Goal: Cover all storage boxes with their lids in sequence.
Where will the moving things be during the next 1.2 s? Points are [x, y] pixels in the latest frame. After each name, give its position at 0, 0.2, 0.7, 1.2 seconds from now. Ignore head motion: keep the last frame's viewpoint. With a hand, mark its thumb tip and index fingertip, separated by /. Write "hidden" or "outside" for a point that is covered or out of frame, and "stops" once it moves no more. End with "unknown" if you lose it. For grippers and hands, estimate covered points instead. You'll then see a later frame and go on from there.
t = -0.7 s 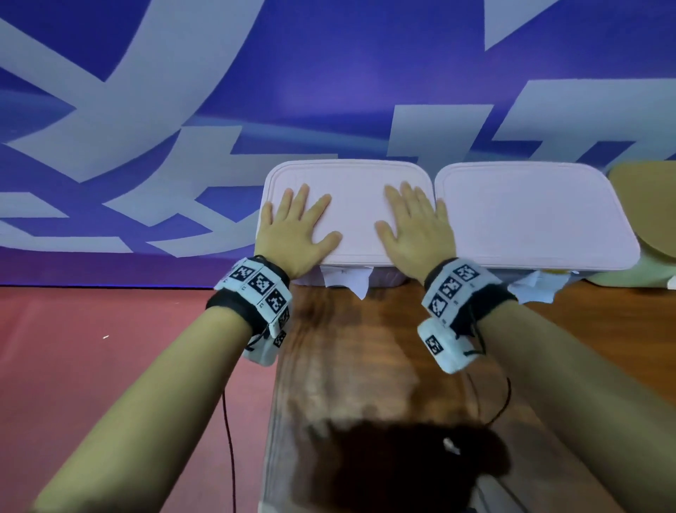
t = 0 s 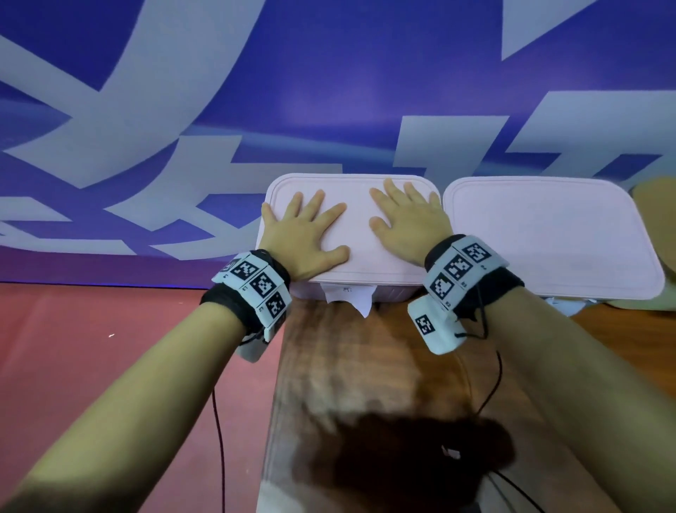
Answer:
left hand: [349, 247]/[343, 201] [348, 248]/[342, 202] [349, 245]/[342, 201] [343, 228]/[341, 210]
right hand: [375, 216]/[375, 186] [388, 241]/[391, 204] [395, 253]/[388, 213] [437, 235]/[420, 224]

